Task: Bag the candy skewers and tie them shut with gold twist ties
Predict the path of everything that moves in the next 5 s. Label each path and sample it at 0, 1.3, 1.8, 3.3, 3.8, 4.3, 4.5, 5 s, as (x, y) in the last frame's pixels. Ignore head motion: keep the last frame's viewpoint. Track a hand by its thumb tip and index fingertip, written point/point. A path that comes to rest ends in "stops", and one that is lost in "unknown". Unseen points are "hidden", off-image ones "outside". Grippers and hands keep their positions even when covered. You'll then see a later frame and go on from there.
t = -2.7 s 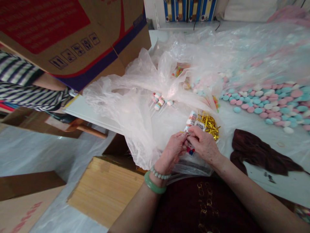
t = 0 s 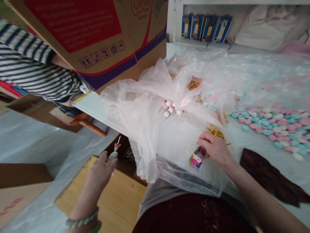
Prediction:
pastel marshmallow skewer: (179, 112) (195, 120) (196, 123) (184, 128) (193, 122) (192, 126) stops
clear printed candy bag: (199, 157) (202, 150) (200, 142) (173, 139) (173, 133) (180, 137) stops
left hand: (116, 157)/(112, 154) (203, 162)/(197, 151) (194, 148)/(194, 152) (174, 134)/(177, 135) (182, 130)/(178, 132) (185, 131)/(183, 132) (182, 130)/(179, 134) (188, 137)/(188, 140)
right hand: (201, 141)/(198, 144) (208, 132)/(202, 132) (207, 133)/(204, 135) (196, 135)/(194, 138) (194, 138)/(197, 140) (190, 144)/(191, 143) (190, 144)/(192, 145) (192, 139)/(196, 146)

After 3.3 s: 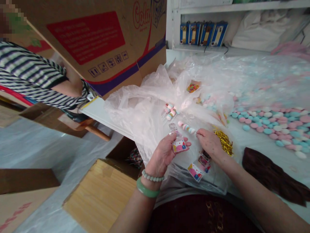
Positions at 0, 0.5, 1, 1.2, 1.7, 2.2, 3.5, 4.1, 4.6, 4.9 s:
pastel marshmallow skewer: (187, 128) (194, 121) (193, 126) (195, 126) (194, 124) (196, 123) (194, 126) (202, 125) (192, 138) (191, 140)
clear printed candy bag: (177, 139) (177, 132) (184, 136) (183, 137) (184, 136) (184, 135) (185, 136) (178, 134) (167, 130) (167, 128)
left hand: (178, 134)/(181, 135) (186, 130)/(181, 131) (189, 131)/(186, 132) (186, 130)/(183, 134) (191, 136)/(192, 139) (194, 136)/(191, 139) (195, 134)/(191, 138) (181, 130)/(182, 134) (170, 127)/(173, 129) (172, 126)/(172, 127)
right hand: (199, 135)/(197, 138) (197, 137)/(200, 139) (194, 143)/(195, 143) (193, 143)/(195, 145) (195, 138)/(199, 145) (194, 140)/(197, 144) (192, 145)/(192, 147) (205, 139)/(205, 146) (203, 151)/(199, 153) (205, 153)/(201, 149)

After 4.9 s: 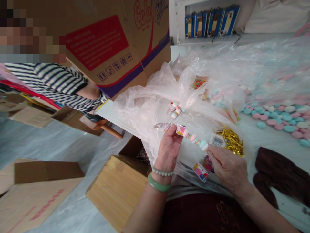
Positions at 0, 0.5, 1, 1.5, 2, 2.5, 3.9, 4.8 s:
clear printed candy bag: (170, 127) (175, 129) (179, 129) (183, 128) (179, 129) (178, 129) (180, 129) (175, 126)
left hand: (176, 125)/(175, 126) (185, 129)/(184, 132) (188, 130)/(188, 132) (191, 131)/(194, 135) (188, 129)/(191, 132) (181, 124)/(186, 128) (186, 127)/(191, 132) (181, 122)/(182, 123)
right hand: (210, 152)/(207, 149) (203, 154)/(207, 164) (204, 152)/(206, 160) (200, 156)/(198, 160) (205, 152)/(201, 155) (201, 151)/(199, 157) (197, 152)/(200, 154) (201, 151)/(203, 153)

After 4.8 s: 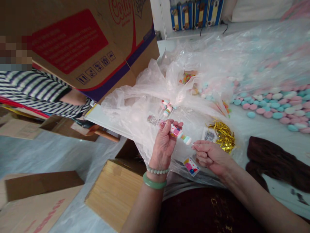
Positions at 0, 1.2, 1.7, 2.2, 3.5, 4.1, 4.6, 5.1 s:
pastel marshmallow skewer: (181, 135) (180, 136) (180, 133) (181, 133) (177, 129) (175, 125) (175, 126) (178, 126)
clear printed candy bag: (165, 125) (167, 129) (173, 127) (170, 127) (168, 121) (167, 115) (169, 118) (173, 118)
left hand: (170, 121)/(172, 122) (172, 123)/(177, 128) (178, 124)/(185, 130) (177, 124)/(179, 125) (176, 122)/(179, 121) (174, 118)/(180, 119) (172, 116)/(175, 117) (175, 117)/(181, 119)
right hand: (193, 148)/(195, 149) (193, 146)/(193, 151) (189, 145)/(190, 147) (193, 142)/(193, 145) (189, 143)/(191, 148) (183, 140)/(184, 139) (185, 140)/(185, 142) (188, 135)/(191, 140)

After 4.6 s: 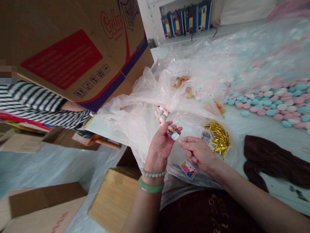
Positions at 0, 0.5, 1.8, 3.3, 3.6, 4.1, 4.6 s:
left hand: (167, 121)/(170, 123) (169, 122)/(175, 124) (164, 120)/(171, 123) (172, 124)/(176, 127) (173, 125)/(180, 129) (171, 125)/(172, 125) (172, 125)/(176, 129)
right hand: (180, 144)/(181, 147) (183, 139)/(187, 144) (184, 141)/(185, 147) (190, 141)/(187, 145) (182, 143)/(185, 145) (183, 145)/(185, 146) (181, 142)/(183, 145)

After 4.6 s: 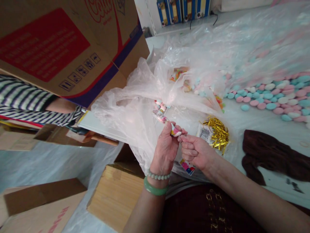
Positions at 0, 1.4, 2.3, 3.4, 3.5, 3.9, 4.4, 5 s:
pastel marshmallow skewer: (170, 127) (172, 128) (176, 125) (170, 116) (170, 117) (173, 121) (177, 118) (171, 126)
clear printed candy bag: (166, 122) (167, 122) (173, 121) (169, 116) (169, 117) (172, 121) (176, 117) (170, 126)
left hand: (170, 121)/(174, 125) (171, 121)/(174, 124) (180, 123)/(185, 127) (178, 130)/(180, 135) (177, 132)/(180, 138) (182, 134)/(183, 143) (195, 137)/(192, 134) (182, 126)/(187, 130)
right hand: (179, 138)/(181, 141) (181, 140)/(183, 144) (185, 132)/(188, 141) (185, 137)/(186, 143) (185, 137)/(186, 144) (187, 133)/(186, 135) (193, 131)/(186, 128) (187, 140)/(183, 134)

